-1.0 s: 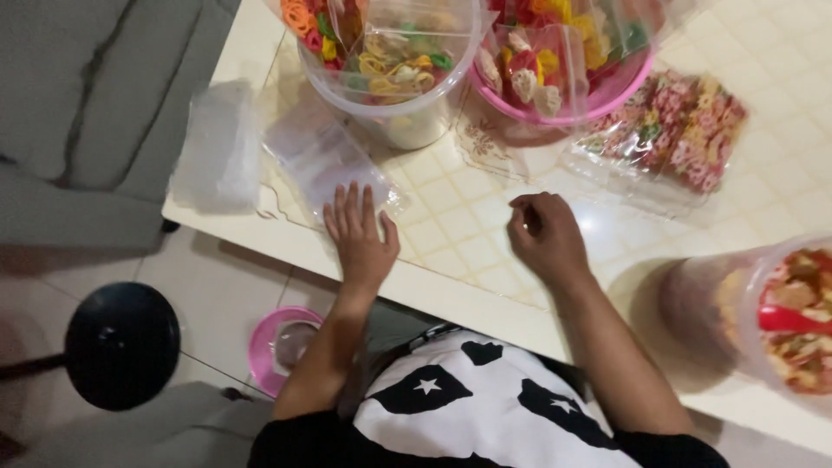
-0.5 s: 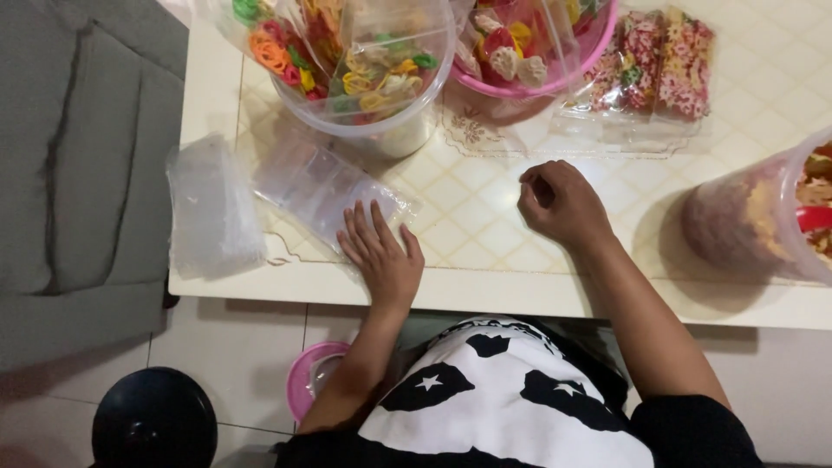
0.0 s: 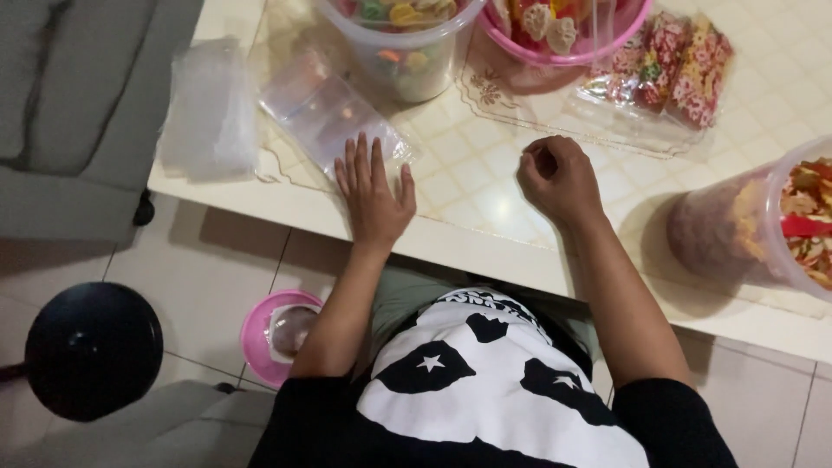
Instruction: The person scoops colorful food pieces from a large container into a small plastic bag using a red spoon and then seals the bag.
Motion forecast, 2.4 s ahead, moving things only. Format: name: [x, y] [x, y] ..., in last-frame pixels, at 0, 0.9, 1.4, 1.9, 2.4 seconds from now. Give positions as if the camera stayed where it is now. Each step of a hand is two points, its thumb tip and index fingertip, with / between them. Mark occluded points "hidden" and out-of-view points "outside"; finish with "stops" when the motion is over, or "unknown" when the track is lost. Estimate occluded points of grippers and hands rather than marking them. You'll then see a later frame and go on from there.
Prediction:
small clear plastic bag: [333, 122] [356, 122] [358, 126] [364, 129] [357, 127]
left hand: [407, 168]/[380, 141] [422, 163]/[395, 129] [433, 164]/[420, 141] [412, 153]/[414, 147] [423, 167]/[422, 153]
right hand: [525, 158]/[528, 153] [528, 155]/[534, 155] [463, 210]/[455, 184] [420, 189]/[409, 161] [414, 192]/[410, 181]

